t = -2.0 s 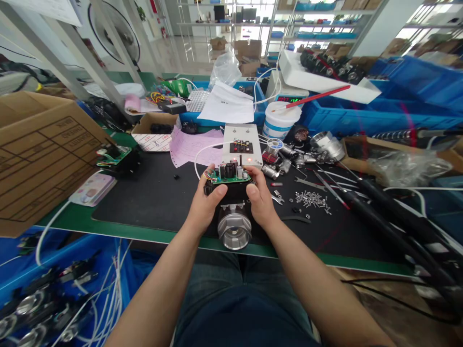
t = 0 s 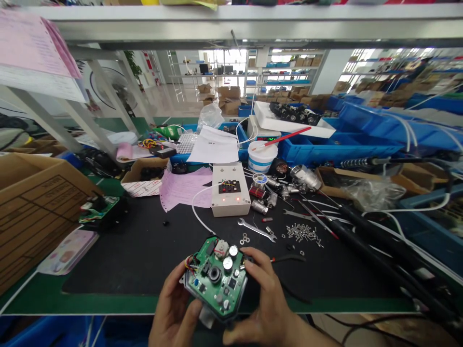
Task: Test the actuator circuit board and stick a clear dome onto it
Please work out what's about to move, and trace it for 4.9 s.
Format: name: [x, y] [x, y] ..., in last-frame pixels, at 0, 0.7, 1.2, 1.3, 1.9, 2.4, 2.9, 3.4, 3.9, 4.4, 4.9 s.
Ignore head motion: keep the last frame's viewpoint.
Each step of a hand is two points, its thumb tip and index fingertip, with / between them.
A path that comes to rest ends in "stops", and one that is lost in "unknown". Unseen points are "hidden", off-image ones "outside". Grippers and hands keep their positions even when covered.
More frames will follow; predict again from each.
valve actuator with green circuit board: [216, 280] [219, 282] [234, 285] [236, 285] [238, 289] [242, 292] [240, 288] [237, 287] [237, 287] [235, 285] [230, 285]
left hand: [199, 295]/[185, 265] [209, 305]/[190, 265] [231, 323]/[204, 272] [234, 324]/[206, 272] [228, 297]/[236, 276] [230, 290]/[238, 282] [234, 287]/[235, 277] [230, 293]/[234, 278] [233, 293]/[232, 282] [230, 285]/[232, 284] [220, 303]/[222, 260]
right hand: outside/[247, 265] [228, 331]/[247, 265] [249, 344]/[263, 269] [250, 340]/[263, 267] [246, 331]/[258, 266] [245, 337]/[257, 266] [247, 336]/[257, 266] [244, 335]/[257, 265] [246, 333]/[255, 264] stops

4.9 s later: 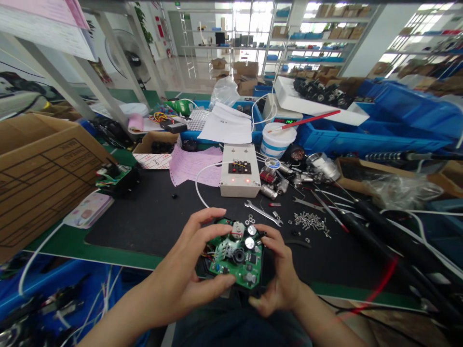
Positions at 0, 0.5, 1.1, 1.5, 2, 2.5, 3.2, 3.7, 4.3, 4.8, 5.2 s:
valve actuator with green circuit board: [236, 257] [234, 258] [228, 257] [226, 256] [224, 256] [220, 257] stops
left hand: [225, 272]/[230, 233] [230, 285]/[224, 214] [226, 285]/[218, 218] [219, 276]/[210, 221] [220, 273]/[207, 221] [219, 275]/[203, 223] [218, 277]/[204, 224] [220, 281]/[205, 224] [218, 277]/[204, 226] [222, 276]/[218, 248] [220, 264]/[221, 248]
right hand: [247, 298]/[262, 241] [248, 295]/[260, 238] [251, 291]/[253, 232] [252, 295]/[250, 230] [252, 296]/[248, 228] [268, 178]/[257, 171] [252, 156]/[249, 147] [257, 263]/[242, 229] [236, 305]/[240, 229] [235, 299]/[240, 229] [235, 299]/[240, 229]

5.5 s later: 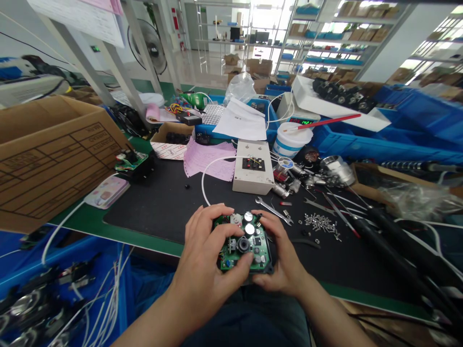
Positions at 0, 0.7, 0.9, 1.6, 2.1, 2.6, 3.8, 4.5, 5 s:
valve actuator with green circuit board: [242, 247] [244, 244] [242, 240] [234, 211] [240, 227] [238, 236] [235, 239] [239, 231] [239, 223]
left hand: [239, 249]/[242, 236] [238, 251]/[237, 228] [240, 263]/[222, 211] [226, 196]/[219, 183] [235, 210]/[235, 198] [238, 221]/[236, 214] [236, 218]/[232, 216] [220, 209]/[217, 191] unknown
right hand: [253, 285]/[258, 220] [256, 277]/[259, 217] [258, 275]/[260, 215] [243, 202]/[244, 184] [252, 228]/[254, 195] [247, 247]/[252, 204] [243, 248]/[249, 204] [250, 228]/[251, 196] [253, 218]/[251, 192]

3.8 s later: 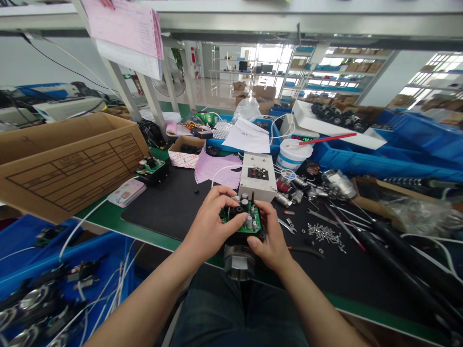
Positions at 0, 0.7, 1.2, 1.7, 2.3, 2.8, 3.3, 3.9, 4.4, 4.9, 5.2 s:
valve actuator with green circuit board: [241, 231] [245, 226] [244, 222] [242, 225] [244, 223] stops
left hand: [242, 213]/[239, 211] [229, 204]/[227, 191] unknown
right hand: [248, 238]/[254, 204] [255, 223]/[256, 198] [257, 215]/[256, 195] [257, 221]/[255, 196] stops

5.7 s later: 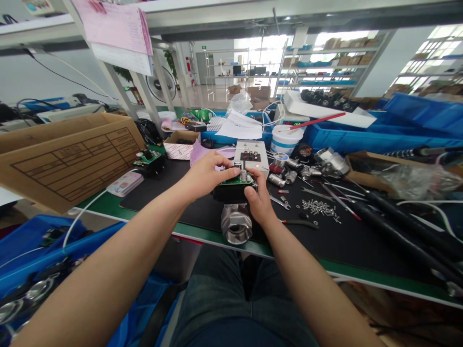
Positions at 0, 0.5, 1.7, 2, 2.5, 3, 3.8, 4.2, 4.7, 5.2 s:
left hand: [238, 171]/[233, 172] [232, 160]/[230, 169] [236, 167]/[232, 171] [239, 172]/[232, 172] [239, 171]/[234, 171] [234, 164]/[231, 166] [237, 166]/[230, 169] [239, 173]/[231, 172] stops

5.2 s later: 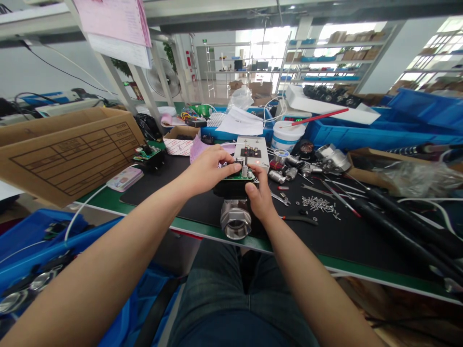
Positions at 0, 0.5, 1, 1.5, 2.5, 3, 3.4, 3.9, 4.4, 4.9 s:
valve actuator with green circuit board: [235, 192] [235, 191] [235, 191] [235, 192] [235, 192] [234, 188] [231, 198] [224, 199] [230, 193] [235, 190]
left hand: [240, 167]/[233, 169] [241, 166]/[235, 167] [240, 166]/[235, 167] [238, 166]/[235, 168] [226, 166]/[221, 159] [222, 163]/[223, 164] [228, 192]/[211, 171] [215, 200]/[199, 177] [229, 206]/[205, 168] [228, 208]/[221, 162]
right hand: [247, 183]/[248, 167] [247, 184]/[248, 167] [247, 183]/[248, 166] [247, 184]/[248, 167] [247, 184]/[248, 166] [245, 172]/[245, 163] [237, 196]/[246, 172] [226, 216]/[247, 185] [266, 144]/[265, 144] [256, 139]/[258, 140]

